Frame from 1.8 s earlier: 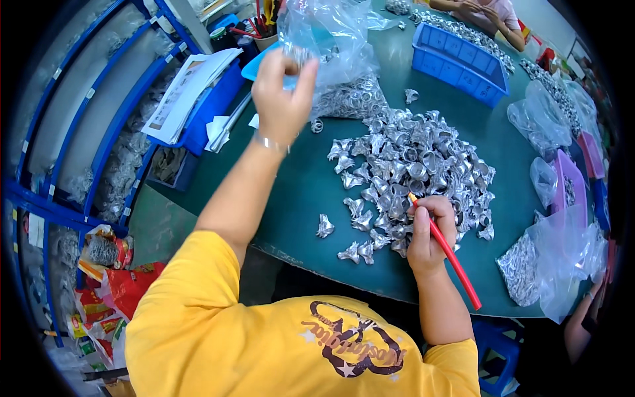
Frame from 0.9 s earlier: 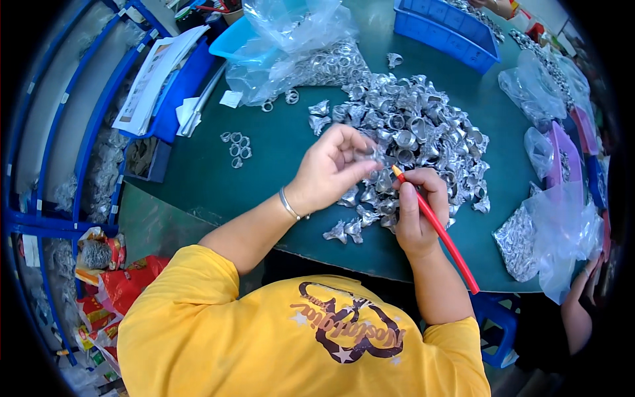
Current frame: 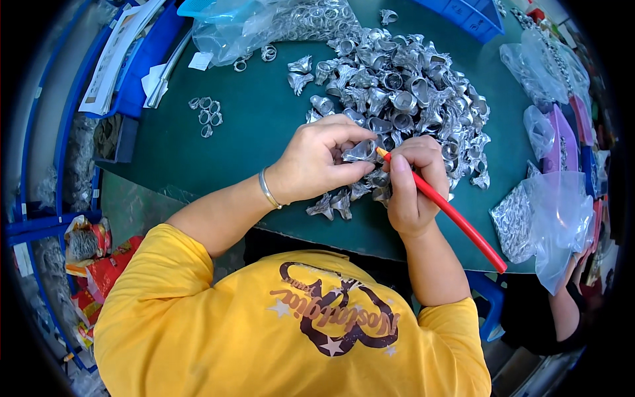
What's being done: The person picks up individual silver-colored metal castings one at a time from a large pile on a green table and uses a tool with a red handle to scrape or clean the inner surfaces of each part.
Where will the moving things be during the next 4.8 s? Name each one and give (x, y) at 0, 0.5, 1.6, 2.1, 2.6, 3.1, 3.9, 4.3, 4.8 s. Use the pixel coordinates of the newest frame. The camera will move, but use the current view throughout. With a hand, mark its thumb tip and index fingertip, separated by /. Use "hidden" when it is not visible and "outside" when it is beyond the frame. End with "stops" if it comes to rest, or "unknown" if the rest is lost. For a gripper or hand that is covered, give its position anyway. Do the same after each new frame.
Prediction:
red-handled scraping tool: (443, 207) (440, 209) (404, 204) (404, 204) (402, 201) (443, 211) (441, 216) (436, 222) (438, 221)
silver metal casting: (361, 152) (360, 154) (375, 139) hidden hidden hidden hidden hidden hidden
silver metal casting: (299, 82) (299, 82) (299, 82) (299, 82) (345, 103) (366, 150) stops
left hand: (365, 167)/(373, 139) (365, 168)/(369, 141) (364, 170)/(372, 128) outside (342, 117)/(338, 87) (361, 160)/(369, 136) (354, 153)/(370, 141) (356, 156)/(372, 142) (361, 158)/(374, 141)
right hand: (393, 158)/(397, 161) (390, 158)/(395, 163) (390, 153)/(409, 158) (397, 149)/(405, 148) (396, 146)/(401, 141) (405, 159)/(412, 153) (394, 168)/(401, 168) (387, 176)/(395, 176) (390, 175)/(399, 175)

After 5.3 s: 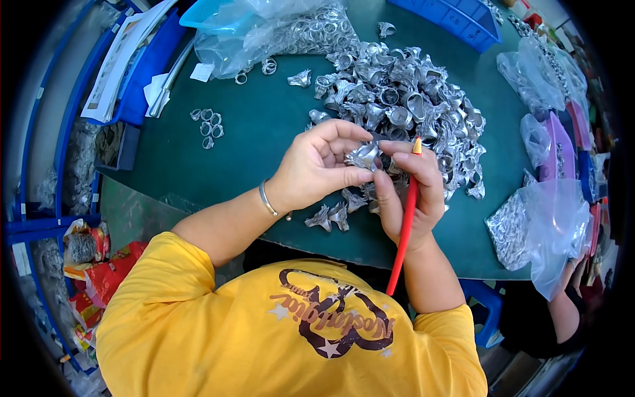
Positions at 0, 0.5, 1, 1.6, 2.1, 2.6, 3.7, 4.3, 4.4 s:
red-handled scraping tool: (407, 218) (409, 219) (415, 219) (410, 219) (399, 216) (441, 222) (394, 218) (384, 206) (385, 206)
silver metal casting: (364, 156) (368, 155) (316, 54) hidden hidden hidden hidden hidden hidden
silver metal casting: (300, 78) (300, 78) (299, 79) (299, 80) (366, 154) (358, 163) (368, 168) outside hidden
left hand: (366, 173)/(369, 140) (352, 148)/(358, 139) (305, 76)/(297, 68) (297, 80)/(302, 68) (364, 166)/(377, 143) (363, 178)/(371, 152) (366, 185)/(370, 128) outside outside
right hand: (379, 171)/(395, 156) (383, 163)/(401, 149) (406, 157)/(410, 150) (396, 158)/(399, 152) (374, 164)/(388, 153) (391, 176)/(402, 179) (383, 167)/(402, 175) (385, 160)/(397, 166) (389, 160)/(399, 164)

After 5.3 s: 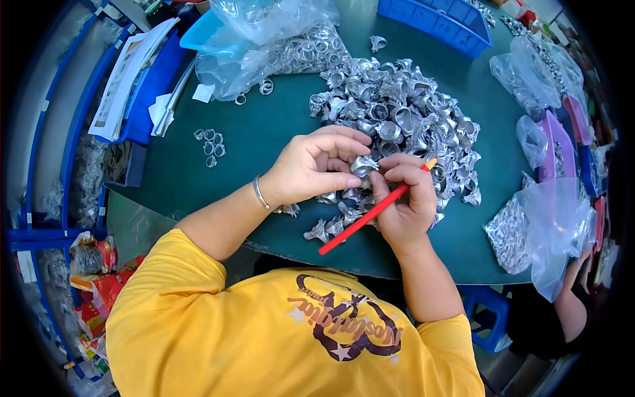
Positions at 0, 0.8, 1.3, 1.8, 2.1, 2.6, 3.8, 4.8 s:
red-handled scraping tool: (377, 209) (415, 229) (422, 229) (434, 224) (380, 209) (385, 215) (379, 211) (436, 224)
silver metal casting: (363, 166) (360, 173) (354, 173) (359, 176) (364, 174) (340, 125) hidden hidden
silver metal casting: hidden hidden hidden hidden hidden hidden (333, 127) (357, 174)
left hand: (352, 178)/(366, 150) (346, 163)/(348, 164) (346, 168)/(344, 170) (345, 168)/(343, 170) (350, 172)/(351, 162) (322, 140)/(315, 139) (328, 143)/(321, 136) (351, 189)/(361, 166)
right hand: (372, 174)/(388, 175) (395, 179)/(405, 147) (374, 188)/(384, 192) (389, 179)/(398, 182) (374, 173)/(383, 163) (382, 175)/(392, 172) (379, 172)/(387, 168) (389, 191)/(397, 189)

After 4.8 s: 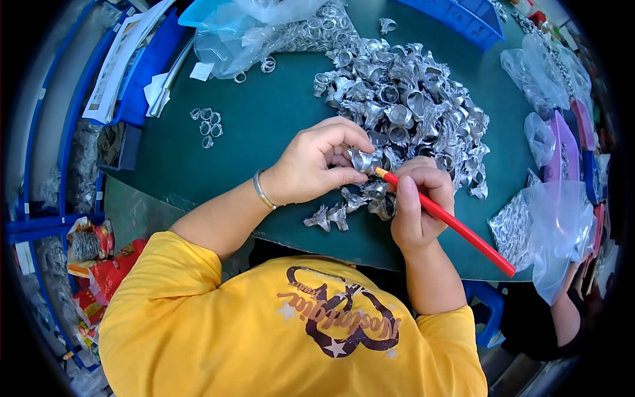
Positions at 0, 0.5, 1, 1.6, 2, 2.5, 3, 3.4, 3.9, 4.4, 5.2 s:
red-handled scraping tool: (446, 218) (441, 216) (450, 216) (453, 211) (453, 228) (453, 220) (451, 204) (450, 208) (453, 217) (442, 211) (405, 210)
silver metal casting: (363, 160) (362, 165) (362, 155) (363, 168) (368, 156) (367, 159) outside hidden hidden hidden hidden
silver metal casting: (288, 196) (288, 196) (288, 196) (288, 196) (288, 196) (288, 196) (288, 196) (304, 180) (362, 160) (359, 162) (363, 169)
left hand: (356, 176)/(368, 151) (360, 183)/(372, 157) (362, 173)/(372, 140) (357, 160)/(354, 158) (361, 175)/(365, 161) (362, 176)/(363, 163) outside (296, 186)/(300, 166) (364, 177)/(367, 151) (364, 181)/(366, 154) (366, 180)/(371, 157)
right hand: (398, 179)/(407, 178) (391, 173)/(396, 178) (418, 177)/(424, 171) (418, 169)/(422, 164) (420, 185)/(423, 182) (405, 175)/(410, 177) (413, 159)/(411, 160) (409, 162)/(408, 162) (409, 172)/(412, 175) (388, 172)/(392, 174) (384, 164)/(400, 154)

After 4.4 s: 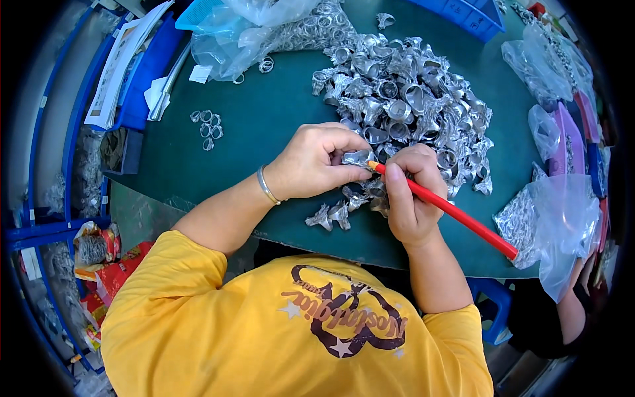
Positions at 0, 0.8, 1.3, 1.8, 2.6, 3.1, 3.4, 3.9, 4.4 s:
red-handled scraping tool: (444, 206) (406, 206) (402, 203) (401, 204) (409, 197) (404, 198) (426, 211) (448, 220) (459, 214)
silver metal casting: (357, 159) (360, 166) (371, 154) (363, 149) hidden hidden hidden hidden hidden
silver metal casting: hidden hidden hidden hidden hidden (316, 84) (361, 133) (370, 150) (373, 160)
left hand: (364, 178)/(366, 151) (366, 177)/(370, 153) (360, 169)/(368, 143) (361, 172)/(367, 137) outside (325, 93)/(321, 74) (357, 149)/(358, 95) (357, 160)/(364, 116) (358, 169)/(363, 138)
right hand: (388, 168)/(392, 170) (384, 160)/(400, 149) (386, 161)/(399, 153) (388, 156)/(394, 148) (402, 152)/(416, 144) (397, 151)/(407, 141) (411, 154)/(421, 119) (405, 177)/(411, 175) (417, 170)/(419, 172)

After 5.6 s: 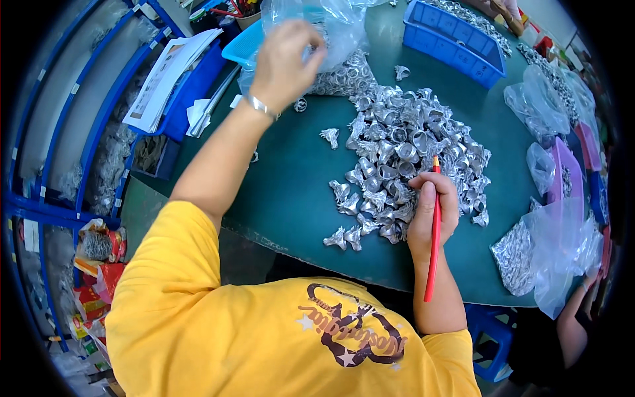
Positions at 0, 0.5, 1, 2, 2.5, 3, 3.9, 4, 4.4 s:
red-handled scraping tool: (435, 230) (432, 238) (435, 242) (435, 244) (443, 236) (444, 231) (440, 235) (442, 237) (433, 243)
silver metal casting: (330, 137) (366, 174) (376, 192) (377, 192) (358, 147) hidden hidden hidden hidden
left hand: (324, 50)/(318, 40) (365, 189)/(368, 143) (369, 205)/(377, 187) (370, 209)/(381, 186) (345, 134)/(366, 142) (324, 31)/(314, 21) (374, 199)/(384, 181) (377, 199)/(385, 175) (374, 206)/(382, 182)
right hand: (425, 182)/(422, 176) (412, 197)/(414, 176) (398, 206)/(401, 206) (402, 207)/(405, 209) (423, 196)/(422, 195) (419, 189)/(417, 189) (413, 197)/(414, 194) (413, 199)/(414, 196) (399, 206)/(401, 205)

